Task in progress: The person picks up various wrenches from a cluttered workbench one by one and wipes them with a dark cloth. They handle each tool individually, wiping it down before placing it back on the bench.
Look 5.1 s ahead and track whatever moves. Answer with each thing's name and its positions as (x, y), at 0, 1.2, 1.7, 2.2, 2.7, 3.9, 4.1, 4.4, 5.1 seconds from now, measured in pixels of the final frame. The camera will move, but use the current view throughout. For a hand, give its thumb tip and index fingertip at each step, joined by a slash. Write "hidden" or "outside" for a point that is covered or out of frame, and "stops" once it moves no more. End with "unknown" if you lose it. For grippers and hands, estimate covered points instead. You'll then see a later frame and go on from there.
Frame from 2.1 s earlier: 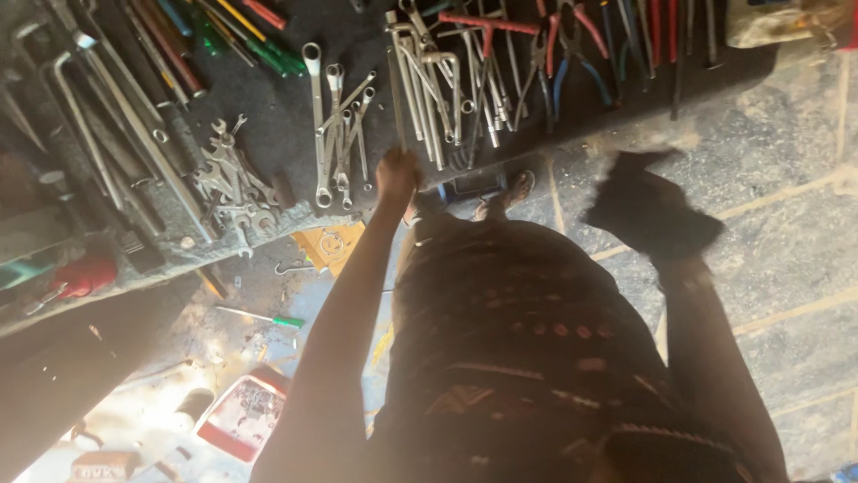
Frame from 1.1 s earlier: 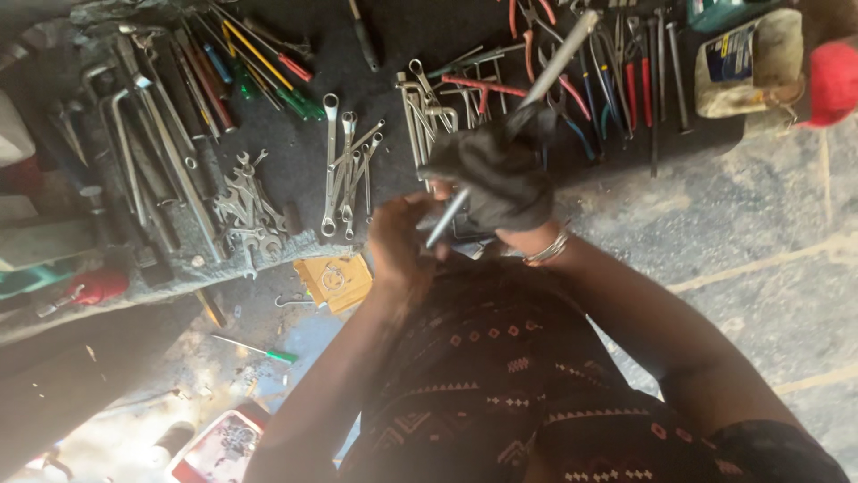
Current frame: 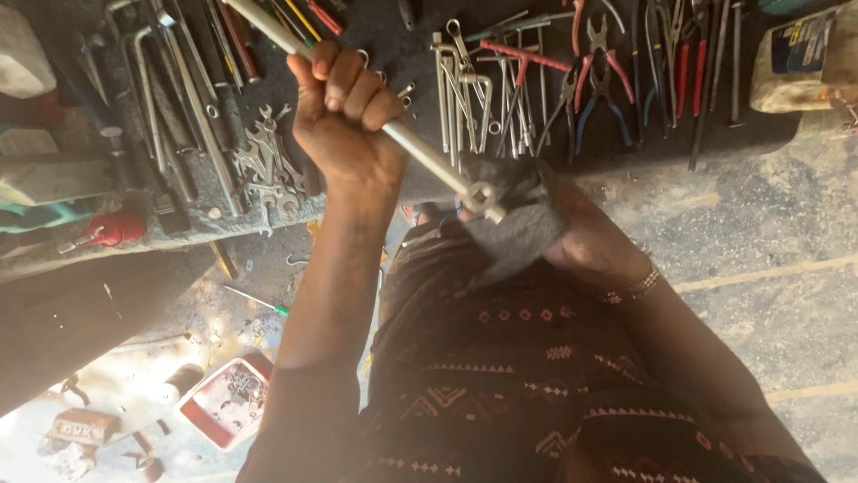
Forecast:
dark cloth: (512, 221) (527, 167) (624, 197) (538, 181) (517, 176) (529, 172) (587, 183) (604, 191) (674, 267)
sliding T-handle steel bar: (362, 105) (443, 117) (457, 114) (460, 114) (447, 125) (382, 131) (377, 129) (369, 117) (379, 114)
left hand: (287, 55)/(316, 75) (488, 132)/(491, 132) (460, 183)/(458, 164) (484, 159)/(496, 146) (449, 129)/(471, 161) (406, 154)/(411, 167) (397, 156)/(395, 168) (393, 148)/(388, 156) (449, 126)/(433, 124)
right hand: (524, 169)/(502, 201) (510, 201)/(516, 190) (617, 215)/(618, 214) (515, 200)/(504, 205) (493, 211)/(501, 196) (564, 158)/(546, 155) (589, 183)/(584, 168) (607, 191)/(622, 184) (637, 196)/(637, 191)

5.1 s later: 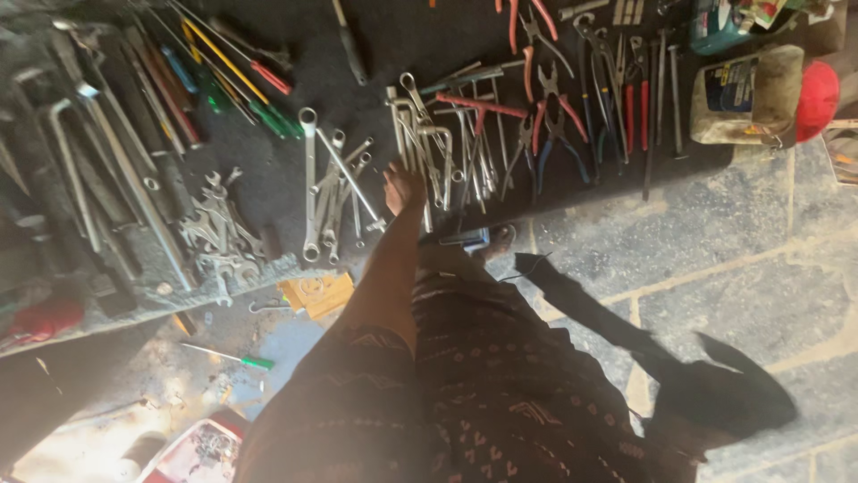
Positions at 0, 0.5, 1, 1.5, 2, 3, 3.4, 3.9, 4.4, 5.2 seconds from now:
dark cloth: (697, 382) (644, 286) (499, 240) (494, 302) (496, 318) (621, 316) (646, 334) (652, 274) (615, 358) (617, 277)
steel socket wrench: (401, 137) (393, 142) (556, 233) (610, 300) (390, 324) (473, 367) (546, 411) (539, 355) (549, 404) (345, 174)
left hand: (416, 170)/(398, 167) (406, 163)/(401, 164) (516, 278)/(512, 270) (438, 387)/(437, 329) (407, 284)/(434, 272) (442, 344)/(459, 356) (506, 385)/(490, 361) (513, 359)/(479, 340) (532, 360)/(513, 352) (358, 193)/(352, 196)
right hand: (651, 302)/(646, 288) (596, 286)/(610, 265) (528, 241)/(505, 227) (526, 258)/(516, 272) (482, 326)/(475, 315) (663, 355)/(630, 316) (636, 378)/(644, 332) (598, 297)/(605, 284) (571, 369)/(591, 330) (702, 249)/(633, 245)

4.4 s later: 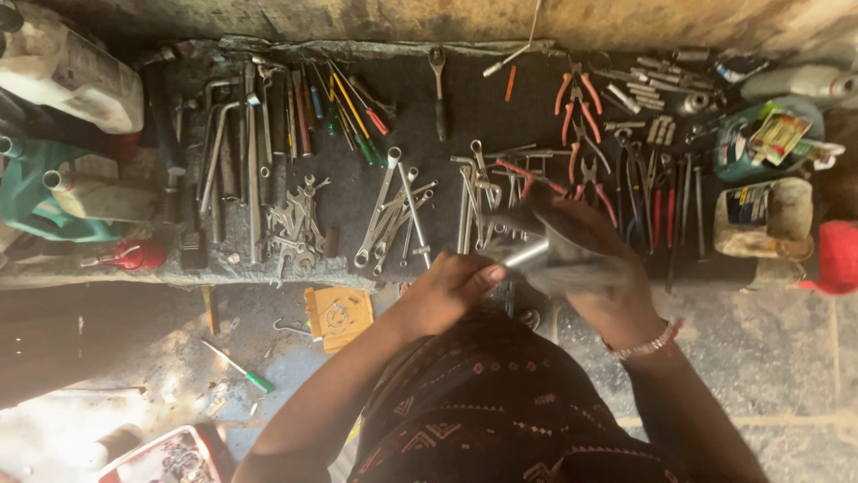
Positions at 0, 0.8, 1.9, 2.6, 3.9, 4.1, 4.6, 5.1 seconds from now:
dark cloth: (556, 244) (602, 301) (627, 339) (643, 276) (588, 272) (581, 267) (600, 254) (546, 257)
steel socket wrench: (503, 263) (401, 214) (400, 205) (400, 205) hidden hidden hidden hidden
steel socket wrench with tapered tip: (466, 212) (466, 212) (466, 212) (480, 203) (519, 204) (549, 198) (620, 227) (580, 193)
left hand: (502, 269)/(493, 291) (406, 235)/(400, 238) (459, 238)/(453, 239) (469, 261)/(474, 257) (534, 262)/(516, 264) (545, 269)/(527, 269) (564, 283)/(562, 253) (488, 240)/(514, 231)
right hand: (525, 253)/(540, 216) (674, 283)/(616, 273) (611, 337)/(607, 311) (701, 274)/(625, 255) (619, 273)/(601, 259) (612, 291)/(567, 249) (589, 224)/(567, 233) (534, 251)/(524, 262)

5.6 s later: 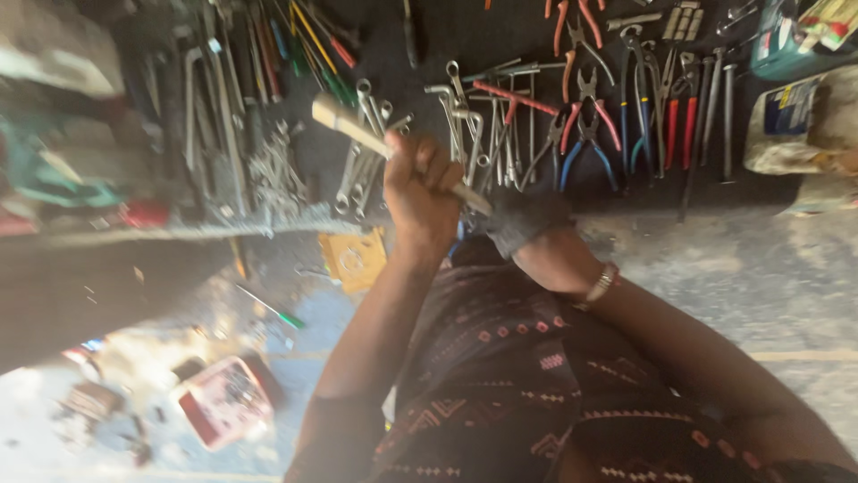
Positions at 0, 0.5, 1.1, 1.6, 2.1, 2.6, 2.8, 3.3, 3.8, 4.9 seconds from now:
dark cloth: (523, 219) (618, 204) (642, 291) (630, 239) (610, 224) (564, 236) (590, 236) (597, 219) (543, 166) (559, 238)
steel socket wrench with tapered tip: (399, 154) (476, 219) (487, 255) (476, 257) (483, 273) (480, 279) (482, 279) (471, 263) (498, 230) (391, 167)
left hand: (388, 139)/(417, 160) (453, 238)/(460, 253) (516, 264)/(499, 246) (508, 254)/(487, 264) (505, 274)/(499, 275) (518, 275)/(489, 288) (511, 268)/(499, 278) (512, 252)/(482, 279) (515, 234)/(524, 226) (387, 205)/(386, 208)
right hand: (492, 222)/(495, 210) (585, 201)/(591, 187) (589, 270)/(587, 243) (589, 234)/(586, 200) (574, 229)/(593, 172) (569, 241)/(568, 229) (569, 248)/(573, 238) (563, 235)/(565, 223) (552, 145)/(546, 141) (521, 239)/(552, 237)

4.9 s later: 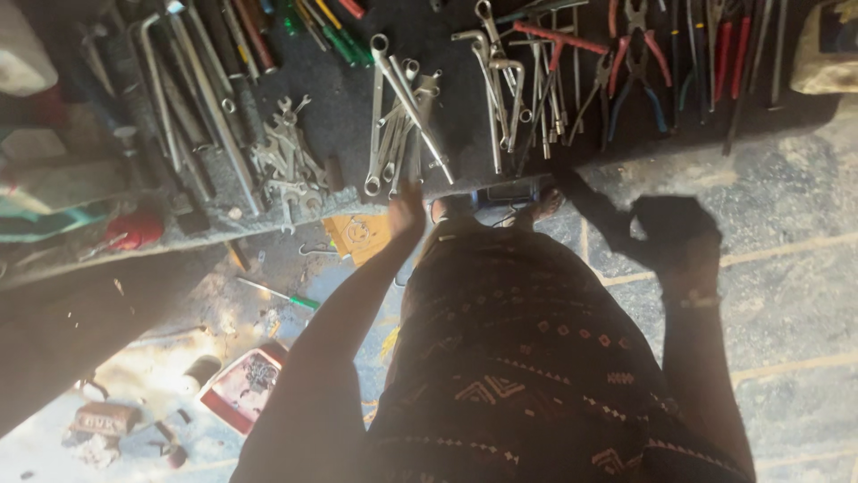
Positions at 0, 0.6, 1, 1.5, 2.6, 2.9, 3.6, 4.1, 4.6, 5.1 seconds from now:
dark cloth: (657, 228) (674, 256) (713, 264) (694, 234) (619, 262) (592, 247) (524, 256) (597, 218) (602, 261) (689, 250)
steel socket wrench with tapered tip: (417, 134) (382, 95) stops
single-ended offset ring spanner: (496, 47) (496, 47) (496, 47) (495, 80) (642, 151) (547, 147) (455, 128) (473, 154) (458, 184) (525, 214)
left hand: (417, 180)/(414, 183) (423, 124)/(424, 124) (498, 132)/(488, 125) (503, 155)/(503, 154) (590, 307)/(574, 304) (531, 291)/(471, 219) (455, 135)/(488, 159) (527, 205)/(531, 179) (513, 210)/(510, 205) (527, 216)/(543, 216)
right hand: (610, 229)/(647, 225) (640, 253)/(664, 242) (681, 263)/(699, 247) (672, 240)/(666, 210) (607, 263)/(601, 233) (572, 245)/(574, 225) (520, 269)/(516, 255) (559, 219)/(562, 216) (602, 251)/(579, 228) (647, 242)/(618, 209)

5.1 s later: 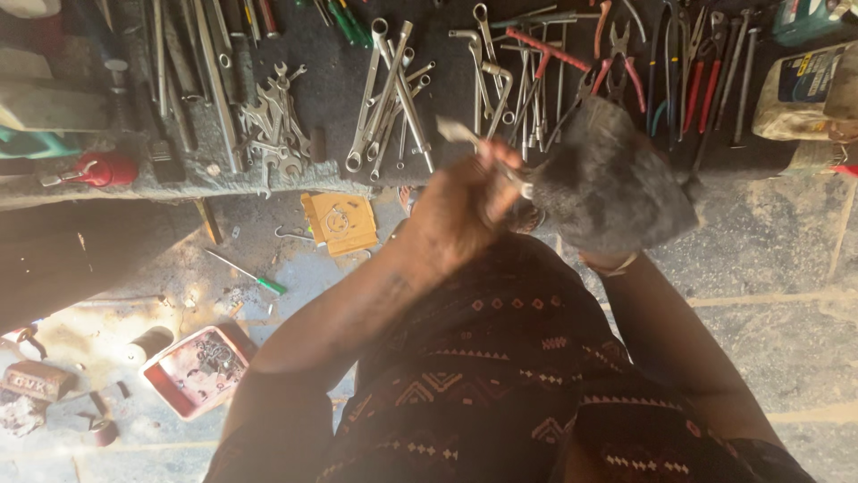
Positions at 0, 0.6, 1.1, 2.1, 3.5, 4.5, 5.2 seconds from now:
dark cloth: (617, 181) (606, 147) (595, 164) (685, 131) (568, 197) (568, 189) (619, 140)
single-ended offset ring spanner: (489, 154) (513, 177) (523, 205) (498, 115) (382, 75) stops
L-shaped steel wrench: (477, 81) (477, 81) (477, 81) (477, 81) (477, 81) (477, 81) (424, 67)
left hand: (490, 147)/(502, 145) (502, 196)/(504, 198) (501, 224)/(511, 235) (488, 162)/(502, 137) (443, 116)/(437, 102) (461, 134)/(449, 134) (414, 153)/(411, 161)
right hand: (584, 172)/(564, 146) (592, 146)/(605, 134) (570, 176)/(588, 141) (776, 95)/(710, 78) (588, 192)/(576, 196) (587, 184)/(561, 179) (640, 166)/(632, 132)

